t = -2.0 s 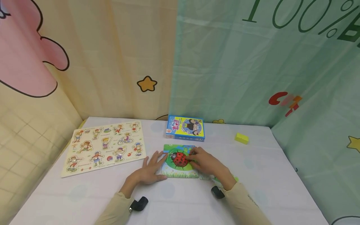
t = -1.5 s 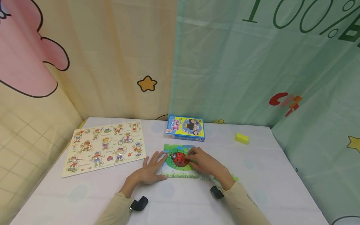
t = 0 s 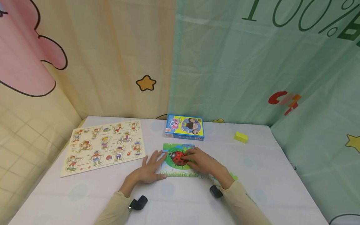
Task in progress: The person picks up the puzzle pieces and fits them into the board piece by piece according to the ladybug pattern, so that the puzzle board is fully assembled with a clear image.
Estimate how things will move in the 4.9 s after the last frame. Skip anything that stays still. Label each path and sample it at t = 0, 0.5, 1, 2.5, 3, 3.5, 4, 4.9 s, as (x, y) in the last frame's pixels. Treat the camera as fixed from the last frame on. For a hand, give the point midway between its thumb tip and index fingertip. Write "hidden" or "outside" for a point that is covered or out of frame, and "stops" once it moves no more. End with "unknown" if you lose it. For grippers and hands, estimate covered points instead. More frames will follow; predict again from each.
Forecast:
grass and leaf corner puzzle piece: hidden hidden (205, 174) (205, 173) (202, 171) (188, 166) (171, 165) (170, 165)
right hand: (183, 162) (184, 161) (187, 156) (202, 176) (200, 173) (184, 169) (171, 167) (168, 167)

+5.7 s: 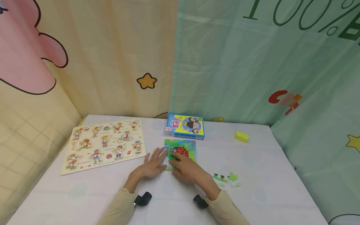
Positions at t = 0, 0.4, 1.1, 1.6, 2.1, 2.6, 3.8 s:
puzzle piece with ladybug legs: (220, 179) (219, 179) (218, 177) (218, 177) (216, 174) (199, 164) (179, 166)
right hand: (169, 167) (183, 172) (211, 178) (214, 181) (213, 177) (196, 167) (176, 168)

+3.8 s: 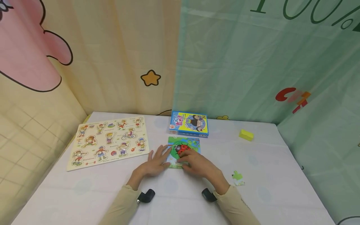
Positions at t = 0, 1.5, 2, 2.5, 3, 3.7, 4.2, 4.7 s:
light green corner puzzle piece: (238, 178) (238, 178) (238, 178) (238, 178) (238, 180) (214, 166) (198, 161) hidden
right hand: (179, 166) (183, 165) (204, 167) (231, 179) (235, 181) (210, 169) (195, 163) unknown

